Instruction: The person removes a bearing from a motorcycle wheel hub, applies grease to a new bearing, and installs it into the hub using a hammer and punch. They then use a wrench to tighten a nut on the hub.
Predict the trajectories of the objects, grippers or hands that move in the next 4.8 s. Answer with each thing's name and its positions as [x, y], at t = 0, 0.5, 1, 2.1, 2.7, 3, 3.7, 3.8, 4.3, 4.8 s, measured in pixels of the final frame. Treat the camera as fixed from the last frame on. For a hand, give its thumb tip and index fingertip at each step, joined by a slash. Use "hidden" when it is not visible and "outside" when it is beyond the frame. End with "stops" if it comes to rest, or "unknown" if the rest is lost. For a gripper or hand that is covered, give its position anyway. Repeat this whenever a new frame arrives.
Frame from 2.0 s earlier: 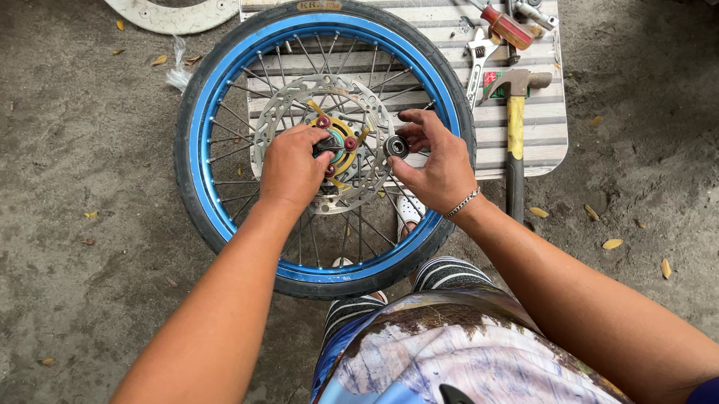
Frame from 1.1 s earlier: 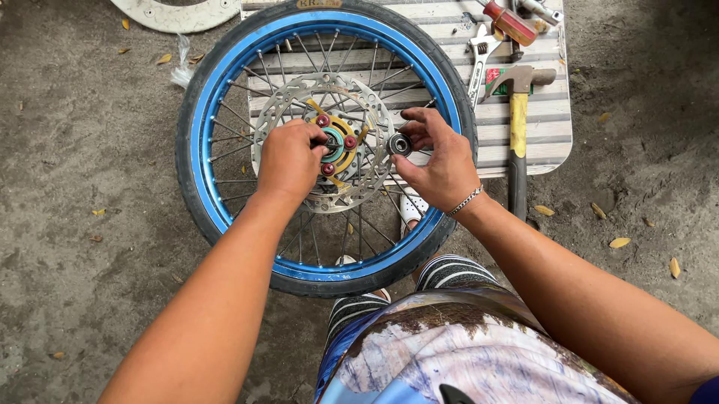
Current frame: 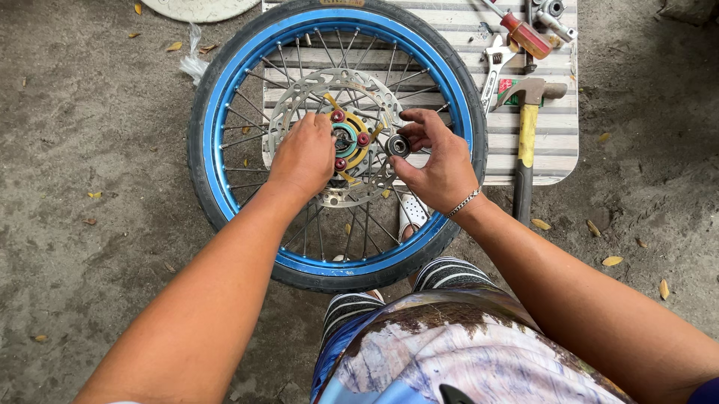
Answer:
small crumpled plastic wrapper: [339, 139] [289, 111] [335, 137] [343, 141] [348, 145] [355, 145] [348, 148] [349, 148] [349, 150] [347, 141]
left hand: [332, 139]/[323, 131] [300, 117]/[288, 113] [325, 139]/[313, 133] [342, 148]/[339, 137] [343, 152]/[340, 150] [347, 140]/[345, 142] [345, 161]/[342, 151] [346, 158]/[342, 153] [345, 158]/[343, 154] [340, 140]/[334, 130]

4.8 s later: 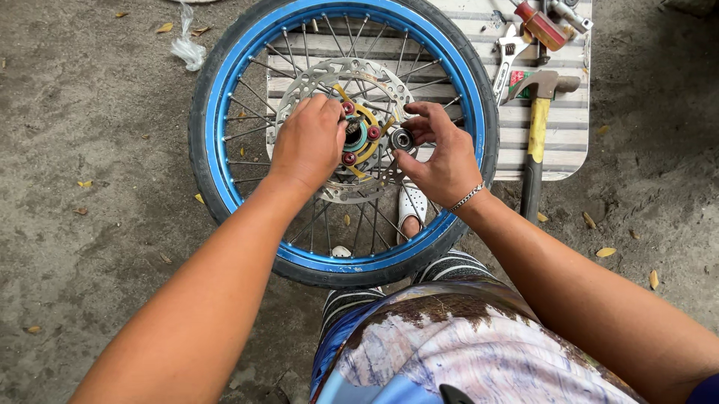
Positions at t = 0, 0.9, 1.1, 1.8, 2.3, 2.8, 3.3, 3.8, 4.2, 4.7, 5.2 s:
steel ball bearing: [401, 139] [405, 141] [400, 145] [346, 202] [346, 209] [350, 209] [349, 209] [352, 208] [352, 198] stops
small crumpled plastic wrapper: [351, 128] [318, 124] [311, 133] [315, 151] [316, 148] stops
left hand: [344, 126]/[337, 115] [322, 123]/[313, 118] [317, 134]/[307, 129] [312, 157]/[303, 151] [314, 154]/[305, 149] stops
right hand: [396, 153]/[410, 107] [398, 157]/[410, 111] [389, 163]/[398, 117] [339, 202]/[336, 164] [339, 208]/[337, 169] [344, 210]/[338, 171] [344, 209]/[339, 171] [346, 209]/[336, 167] [347, 197]/[340, 160] stops

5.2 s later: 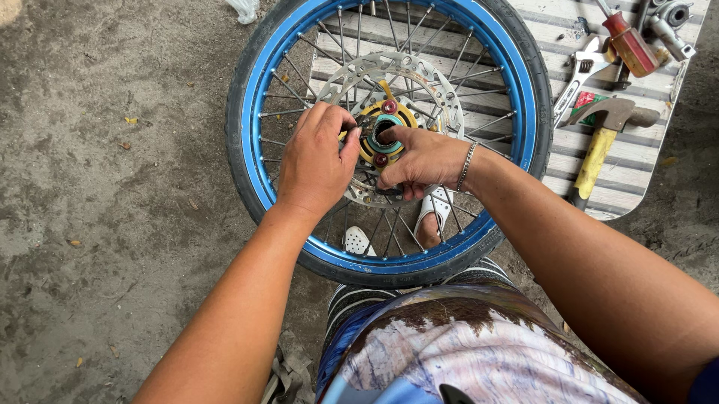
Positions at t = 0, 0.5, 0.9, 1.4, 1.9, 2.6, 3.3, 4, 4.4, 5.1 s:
steel ball bearing: [390, 191] [487, 108] [569, 39] [558, 37] stops
black-sealed ball bearing: hidden hidden hidden hidden hidden hidden hidden hidden [452, 137] [594, 84]
small crumpled plastic wrapper: [362, 125] [365, 124] [377, 124] [383, 124] [400, 125] [388, 141] [398, 172] [423, 125] [442, 124] [572, 50]
left hand: [359, 131]/[348, 127] [360, 130]/[352, 122] [371, 129]/[360, 123] [379, 133]/[369, 123] [392, 142]/[386, 128] [381, 132]/[379, 127] [398, 178]/[398, 161] [402, 128]/[400, 127] [446, 120]/[442, 103] [555, 34]/[563, 1]
right hand: [383, 186]/[383, 142] [430, 169]/[425, 118] [568, 43]/outside [555, 54]/[582, 9] [423, 116]/[424, 102] [407, 126]/[404, 111] [413, 163]/[411, 159] [462, 109]/[459, 104] [469, 124]/[472, 80] [606, 89]/[603, 73]

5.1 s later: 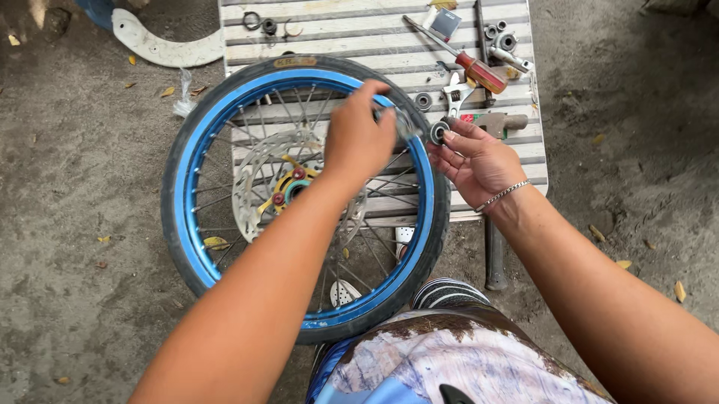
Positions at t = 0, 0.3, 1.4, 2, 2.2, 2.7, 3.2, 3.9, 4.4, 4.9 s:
black-sealed ball bearing: [440, 134] [437, 126] [299, 210] [293, 201] [292, 203] [295, 203] [298, 203] [299, 200] [304, 200] [293, 199]
small crumpled plastic wrapper: [402, 121] [411, 109] [437, 71] stops
left hand: [389, 113]/[384, 91] [380, 85]/[373, 54] [310, 220]/[300, 205] [301, 216]/[288, 192] [300, 217]/[288, 192] [290, 210]/[291, 201] [294, 213]/[295, 205] [301, 209]/[296, 204] [304, 208]/[297, 202] [290, 205]/[285, 198]
right hand: [447, 136]/[446, 123] [449, 126]/[449, 114] [331, 198]/[326, 203] [361, 213]/[358, 212] [362, 212]/[357, 210] [330, 219]/[327, 216] [342, 216]/[338, 211] [341, 213]/[339, 209] [338, 212]/[337, 206] [334, 217]/[332, 211]

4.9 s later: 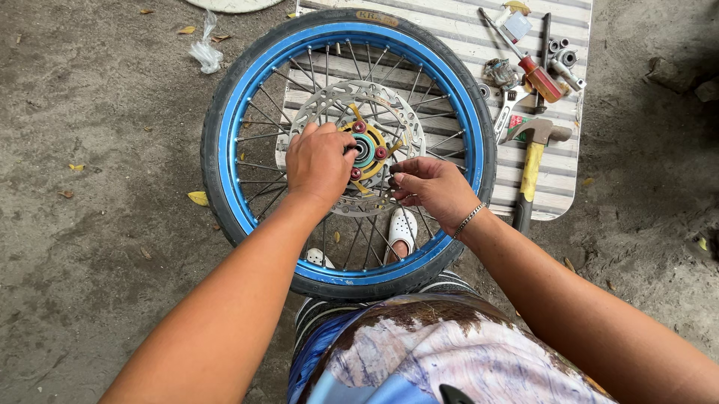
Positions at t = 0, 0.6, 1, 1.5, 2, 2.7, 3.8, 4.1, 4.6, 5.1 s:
black-sealed ball bearing: [361, 149] [363, 151] [361, 152] [364, 151] [427, 136] [478, 122] [454, 137] [416, 147] [432, 153] [432, 150]
claw hammer with yellow and black handle: [528, 191] [528, 191] [528, 191] [528, 191] [528, 191] [561, 187] [539, 153] stops
green and red grease sachet: [517, 128] [517, 128] [517, 128] [517, 128] [517, 128] [517, 128] [549, 124] [530, 120] [467, 148] [441, 164]
left hand: [356, 155]/[352, 146] [361, 158]/[356, 159] [367, 167]/[356, 154] [366, 151]/[357, 149] [437, 149]/[426, 127] [473, 141]/[463, 120] [457, 148]/[441, 131] [416, 158]/[402, 136] [438, 155]/[434, 150] [442, 184]/[434, 191]
right hand: [397, 177]/[392, 173] [401, 176]/[395, 170] [406, 172]/[401, 168] [412, 164]/[404, 162] [505, 143]/[501, 145] [540, 156]/[554, 157] [556, 127]/[564, 128] [550, 130]/[548, 119] [481, 169]/[483, 161] [453, 181]/[456, 162]

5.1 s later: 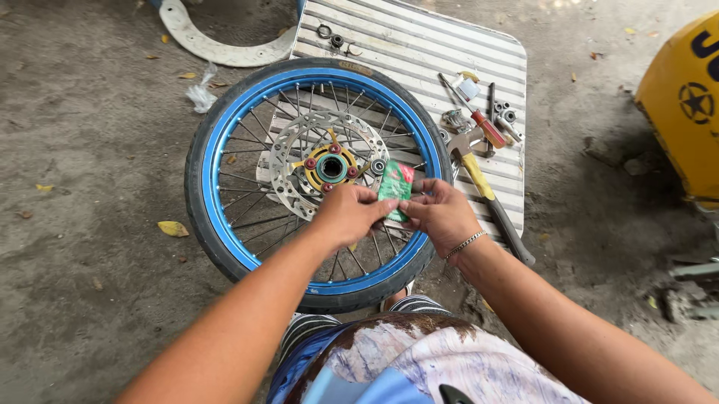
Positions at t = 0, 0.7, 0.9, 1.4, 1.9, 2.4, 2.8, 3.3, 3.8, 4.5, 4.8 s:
green and red grease sachet: [395, 189] [403, 183] [402, 182] [394, 181] [395, 183] [399, 180] [403, 186] [404, 193] [401, 196] [407, 193] [421, 186]
left hand: [394, 202]/[389, 210] [396, 189]/[393, 195] [396, 189]/[392, 197] [397, 197]/[390, 208] [396, 192]/[390, 209] [402, 196]/[397, 207] [404, 194]/[397, 204] [410, 185]/[403, 204] [401, 182]/[393, 199] [371, 181]/[360, 159] [379, 163]/[374, 160]
right hand: [405, 202]/[408, 188] [404, 189]/[403, 192] [406, 185]/[402, 185] [404, 185]/[400, 184] [404, 180]/[399, 185] [410, 177]/[405, 184] [411, 187]/[413, 196] [413, 180]/[417, 196] [407, 184]/[414, 197] [416, 177]/[412, 180] [425, 173]/[422, 170]

